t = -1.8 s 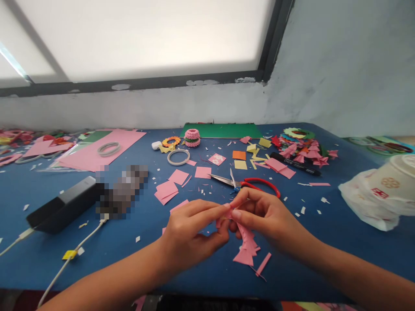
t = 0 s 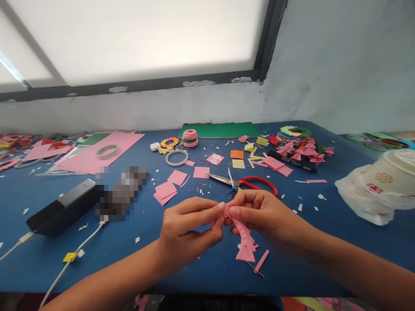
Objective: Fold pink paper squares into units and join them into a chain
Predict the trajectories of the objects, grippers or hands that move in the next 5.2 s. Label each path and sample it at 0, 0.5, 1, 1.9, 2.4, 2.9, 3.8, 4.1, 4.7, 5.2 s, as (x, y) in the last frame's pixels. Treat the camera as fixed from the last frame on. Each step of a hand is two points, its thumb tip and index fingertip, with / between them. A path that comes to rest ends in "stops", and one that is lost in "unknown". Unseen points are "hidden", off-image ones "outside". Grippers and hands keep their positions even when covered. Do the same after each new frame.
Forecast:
curved chain of folded pink paper units: (242, 229) (234, 228) (238, 230) (237, 229) (237, 229) (240, 231) (240, 230) (241, 230) (223, 197) (234, 200)
left hand: (222, 218)/(233, 211) (220, 216)/(228, 211) (221, 217)/(230, 212) (222, 219)/(231, 207) (223, 219)/(231, 209) (223, 221)/(233, 213) (223, 223)/(236, 213) (222, 220)/(234, 211) (223, 212)/(227, 223) (226, 213)/(227, 221)
right hand: (229, 212)/(230, 213) (226, 225)/(231, 212) (229, 219)/(235, 214) (228, 214)/(234, 214) (226, 218)/(236, 216) (229, 223)/(234, 214) (230, 220)/(231, 216) (228, 218)/(232, 214) (230, 217)/(224, 199) (226, 218)/(231, 206)

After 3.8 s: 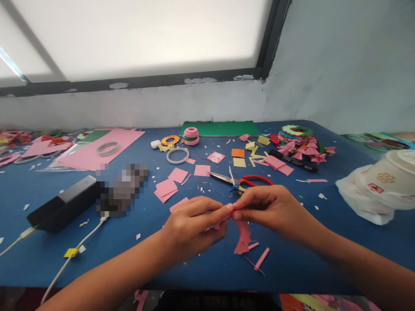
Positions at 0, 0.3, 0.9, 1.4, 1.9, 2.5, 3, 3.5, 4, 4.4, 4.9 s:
curved chain of folded pink paper units: (242, 227) (243, 227) (224, 195) (236, 197) (238, 200) (229, 193) (228, 206) (228, 210) (230, 207) (232, 204) (232, 197)
left hand: (224, 220)/(238, 211) (224, 217)/(236, 209) (225, 210)/(228, 220) (228, 210)/(228, 218) (227, 210)/(226, 222) (221, 202)/(222, 212) (226, 212)/(224, 222) (231, 221)/(227, 228) (228, 213)/(226, 224) (228, 213)/(227, 222) (229, 210)/(226, 217)
right hand: (232, 218)/(232, 214) (230, 215)/(233, 211) (232, 215)/(225, 197) (228, 215)/(232, 204) (226, 216)/(232, 209) (230, 213)/(232, 177) (232, 220)/(222, 216) (235, 217)/(231, 229) (242, 220)/(227, 222) (244, 215)/(227, 221) (237, 212)/(230, 219)

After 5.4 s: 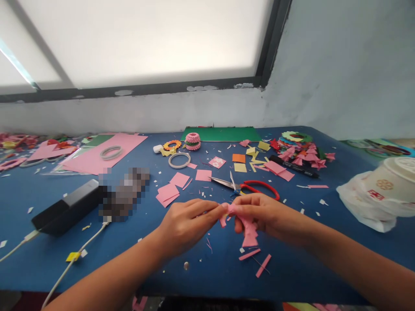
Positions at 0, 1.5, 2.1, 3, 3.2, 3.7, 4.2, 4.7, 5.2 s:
curved chain of folded pink paper units: (244, 222) (229, 211) (230, 214) (228, 217) (228, 207) (225, 214) (225, 207) (224, 209) (226, 202)
left hand: (214, 219)/(229, 211) (223, 205)/(224, 206) (227, 210)/(231, 207) (228, 212)/(233, 213) (223, 204)/(228, 205) (226, 212)/(230, 212) (224, 206)/(227, 205) (225, 206)/(228, 207) (226, 212)/(227, 214)
right hand: (231, 208)/(230, 221) (229, 206)/(227, 214) (227, 208)/(223, 215) (229, 210)/(226, 216) (230, 204)/(229, 211) (229, 210)/(228, 218) (233, 205)/(231, 211) (230, 206)/(227, 213) (230, 204)/(225, 195)

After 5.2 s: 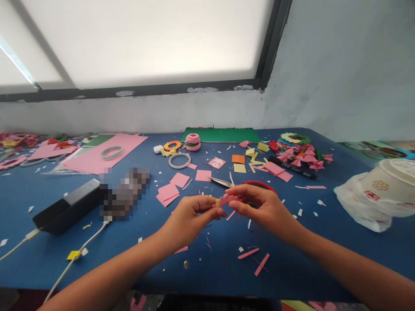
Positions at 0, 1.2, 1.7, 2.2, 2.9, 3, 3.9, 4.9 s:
curved chain of folded pink paper units: (226, 201) (223, 210) (234, 189) (234, 188) hidden hidden (231, 184) (231, 184)
plain pink paper square: (204, 175) (204, 175) (204, 175) (204, 172) (226, 186) (228, 187) (227, 212) (224, 198)
pink paper square with white patches: (217, 162) (217, 162) (217, 162) (217, 162) (217, 162) (218, 160) (213, 160) (223, 205)
left hand: (225, 211)/(227, 213) (201, 182)/(199, 176) (204, 171)/(202, 169) (207, 173)/(206, 168) (226, 183)/(224, 178) (221, 167)/(222, 162) (222, 155)/(219, 155) (225, 194)/(221, 194)
right hand: (229, 203)/(224, 194) (219, 200)/(221, 204) (232, 180)/(233, 185) (235, 178)/(233, 182) (229, 185)/(228, 187) (229, 186)/(228, 188) (225, 209)/(222, 210) (230, 198)/(227, 203)

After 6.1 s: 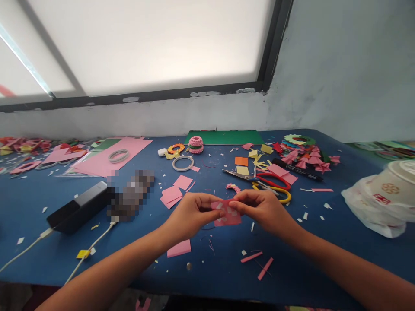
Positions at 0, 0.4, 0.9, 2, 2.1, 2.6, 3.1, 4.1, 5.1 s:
plain pink paper square: (226, 212) (228, 211) (227, 207) (229, 201) (227, 194) (216, 195) (223, 206) (224, 202) (233, 207)
pink paper square with white patches: (227, 215) (228, 215) (226, 212) (228, 201) (229, 192) (224, 198) (222, 204) (223, 204) hidden
left hand: (229, 213)/(233, 204) (228, 206)/(234, 204) (225, 205)/(232, 201) (225, 211)/(216, 212) (224, 203)/(214, 206) (215, 193)/(226, 196) (230, 202)/(242, 210) (221, 195)/(224, 209) (222, 216)/(225, 210)
right hand: (230, 203)/(231, 208) (230, 202)/(232, 208) (231, 206)/(231, 206) (238, 191)/(235, 198) (241, 186)/(239, 191) (231, 198)/(237, 199) (228, 205)/(235, 207) (231, 201)/(239, 207) (246, 221)/(242, 216)

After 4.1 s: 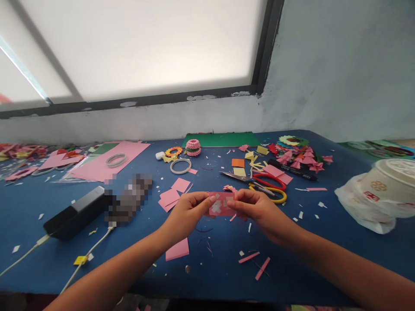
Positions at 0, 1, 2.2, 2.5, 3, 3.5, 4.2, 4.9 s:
plain pink paper square: (220, 204) (229, 208) (217, 218) stops
pink paper square with white patches: (220, 206) hidden (200, 173) stops
left hand: (218, 197)/(221, 210) (218, 218)/(222, 211) (214, 229)/(211, 225) (212, 224)/(210, 224) (211, 224)/(209, 222) (206, 234)/(213, 230) (196, 217)/(207, 220) (207, 246)/(216, 228)
right hand: (227, 202)/(235, 208) (241, 222)/(237, 217) (225, 223)/(224, 228) (218, 216)/(219, 217) (213, 210)/(215, 212) (212, 211)/(214, 212) (213, 209)/(214, 212) (228, 222)/(215, 221)

